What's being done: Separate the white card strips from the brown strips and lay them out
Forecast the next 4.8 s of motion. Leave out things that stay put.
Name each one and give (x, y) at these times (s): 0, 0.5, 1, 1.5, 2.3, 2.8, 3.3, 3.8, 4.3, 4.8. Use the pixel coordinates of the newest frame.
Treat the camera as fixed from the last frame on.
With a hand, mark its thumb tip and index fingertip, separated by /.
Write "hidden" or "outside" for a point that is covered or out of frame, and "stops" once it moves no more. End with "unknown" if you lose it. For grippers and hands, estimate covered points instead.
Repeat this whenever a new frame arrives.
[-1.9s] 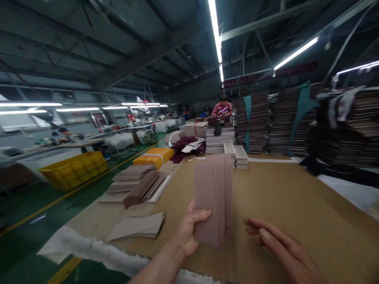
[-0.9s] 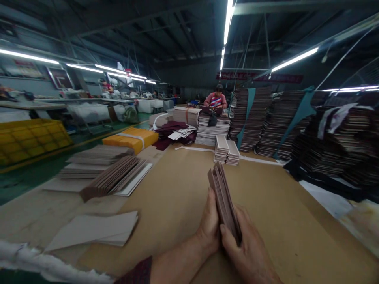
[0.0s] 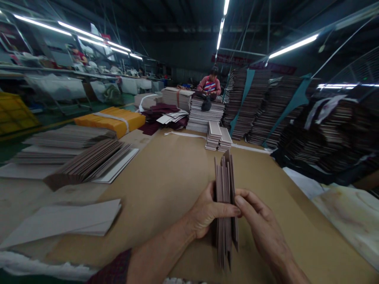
stack of white and brown card strips: (224, 209) (221, 213) (221, 213) (225, 215) (229, 224) (224, 218) (226, 222) (230, 227) stops
white and brown card strip: hidden (264, 200) (314, 260) (330, 268) (371, 278) stops
white and brown card strip: hidden hidden hidden hidden (256, 200) (292, 224) (295, 229) (329, 237) stops
left hand: (244, 215)/(234, 190) (238, 208)/(230, 194) (236, 209)/(231, 198) (241, 210)/(234, 201) (245, 216)/(238, 205) (239, 205)/(231, 196) (241, 205)/(233, 199) (244, 211)/(238, 206) (244, 214)/(237, 203) (244, 213)/(233, 199)
right hand: (237, 197)/(232, 195) (270, 200)/(263, 207) outside/(308, 251) outside/(314, 256) (257, 215)/(262, 236) (322, 237)/(305, 232) (315, 240)/(298, 232) (239, 233)/(234, 221) (237, 232)/(237, 216) (237, 231)/(232, 209)

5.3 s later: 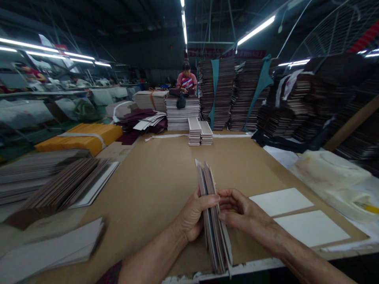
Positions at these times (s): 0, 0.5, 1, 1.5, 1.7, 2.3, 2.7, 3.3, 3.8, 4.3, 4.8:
stack of white and brown card strips: (213, 217) (215, 218) (213, 218) (208, 210) (209, 210) (213, 212) (209, 210) (207, 209) (206, 206) (208, 205) (207, 202)
white and brown card strip: hidden (225, 217) (227, 213) (251, 167) (253, 178) (257, 184) (264, 181) stops
white and brown card strip: hidden hidden hidden hidden hidden hidden hidden (234, 210) (243, 167) (253, 169) (253, 169)
left hand: (220, 199)/(215, 188) (222, 199)/(221, 193) (221, 201)/(221, 193) (211, 189)/(210, 183) (213, 191)/(209, 184) (218, 194)/(213, 188) (218, 194)/(213, 189) (214, 191)/(210, 186) (211, 188)/(208, 185) (213, 189)/(212, 184) (212, 187)/(207, 181)
right hand: (219, 217)/(216, 198) (226, 210)/(224, 200) (225, 215)/(223, 205) (256, 186)/(249, 168) (271, 186)/(256, 171) (251, 193)/(240, 178) (217, 210)/(212, 191) (232, 203)/(225, 185) (257, 174)/(241, 165) (238, 179)/(229, 169) (214, 210)/(208, 190)

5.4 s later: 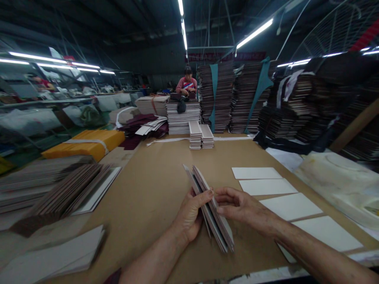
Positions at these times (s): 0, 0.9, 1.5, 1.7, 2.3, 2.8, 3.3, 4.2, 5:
stack of white and brown card strips: (210, 209) (211, 211) (210, 209) (210, 208) (211, 209) (210, 209) (213, 210) (209, 211) (203, 198)
white and brown card strip: hidden (224, 202) (240, 154) (237, 156) (244, 159) stops
white and brown card strip: hidden hidden hidden hidden hidden hidden hidden (219, 200) (231, 161)
left hand: (214, 192)/(209, 189) (217, 196)/(211, 192) (213, 190)/(208, 189) (212, 189)/(209, 190) (215, 191)/(211, 190) (214, 191)/(212, 191) (216, 195)/(215, 190) (214, 193)/(210, 187) (210, 186)/(203, 184)
right hand: (217, 213)/(212, 197) (222, 218)/(216, 201) (252, 162)/(241, 149) (247, 162)/(240, 154) (273, 176)/(278, 176) (273, 173)/(279, 175) unknown

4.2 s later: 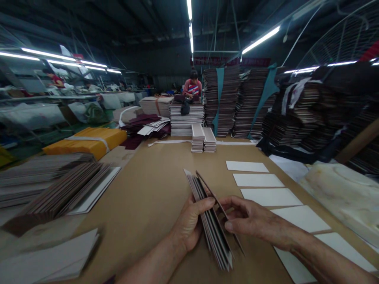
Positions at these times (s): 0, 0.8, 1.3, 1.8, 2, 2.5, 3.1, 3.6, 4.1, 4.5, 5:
stack of white and brown card strips: (209, 220) (202, 205) (204, 209) (205, 209) (204, 208) (205, 213) (200, 207) (197, 238) outside outside outside
white and brown card strip: (247, 166) (247, 166) (239, 164) (240, 166) (249, 173) stops
white and brown card strip: (220, 210) (233, 167) (237, 156) (237, 156) (237, 157) (234, 158) (243, 162) stops
white and brown card strip: hidden hidden hidden hidden hidden hidden hidden (219, 225) (199, 269) outside outside
left hand: (215, 201)/(211, 194) (211, 193)/(203, 190) (213, 195)/(206, 191) (213, 195)/(207, 191) (209, 194)/(203, 188) (211, 196)/(205, 190) (206, 191)/(201, 184) (195, 215)/(198, 203) outside/(98, 262) outside/(144, 265) outside/(163, 264)

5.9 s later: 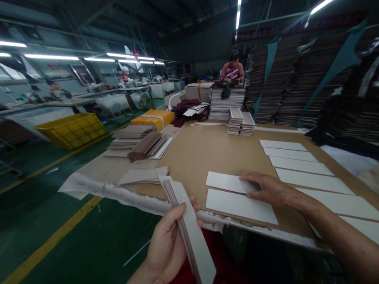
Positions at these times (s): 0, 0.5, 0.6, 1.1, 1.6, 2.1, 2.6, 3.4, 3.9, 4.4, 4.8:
stack of white and brown card strips: (187, 229) (201, 217) (204, 214) (197, 208) (190, 213) (201, 202) (205, 204) (193, 205) (188, 204) (200, 197) (205, 199)
white and brown card strip: hidden hidden hidden (223, 203) (229, 166) stops
left hand: (185, 206)/(192, 199) (204, 197)/(204, 187) (209, 197)/(204, 184) (194, 189)/(194, 178) (185, 192)/(193, 189) (204, 187)/(199, 178) (211, 189)/(202, 177) (190, 183)/(189, 180) (182, 188)/(187, 183) (201, 182)/(194, 171) (204, 184)/(199, 174)
right hand: (249, 193)/(238, 182) (227, 205)/(219, 194) (216, 219)/(209, 200) (227, 208)/(219, 189) (239, 174)/(232, 165) (212, 214)/(205, 195) (213, 217)/(204, 194) (236, 167)/(233, 156) (239, 160)/(234, 155) (206, 202)/(200, 190) (209, 207)/(199, 191)

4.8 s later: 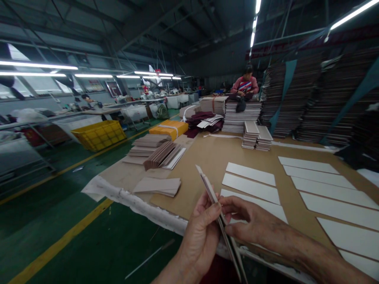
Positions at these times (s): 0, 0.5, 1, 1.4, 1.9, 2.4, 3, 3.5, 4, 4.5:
stack of white and brown card strips: (220, 221) (209, 213) (204, 201) (202, 207) (196, 200) (204, 197) (212, 199) (209, 204) (202, 208) (191, 209)
white and brown card strip: hidden (233, 206) (212, 211) (245, 157) (242, 160) (247, 162) stops
white and brown card strip: hidden hidden hidden hidden hidden hidden hidden (220, 204) (236, 210) (312, 169)
left hand: (221, 205)/(214, 191) (208, 195)/(206, 186) (204, 190)/(197, 185) (203, 194)/(195, 185) (200, 194)/(193, 184) (208, 188)/(201, 182) (221, 194)/(205, 182) (220, 198)/(211, 188) (205, 195)/(206, 189) (196, 199)/(197, 196)
right hand: (226, 231)/(214, 210) (235, 199)/(228, 192) (211, 227)/(202, 195) (241, 162)/(244, 159) (236, 161)/(238, 156) (230, 165)/(229, 161) (215, 213)/(205, 198) (223, 218)/(213, 199) (241, 209)/(231, 197) (315, 166)/(299, 161)

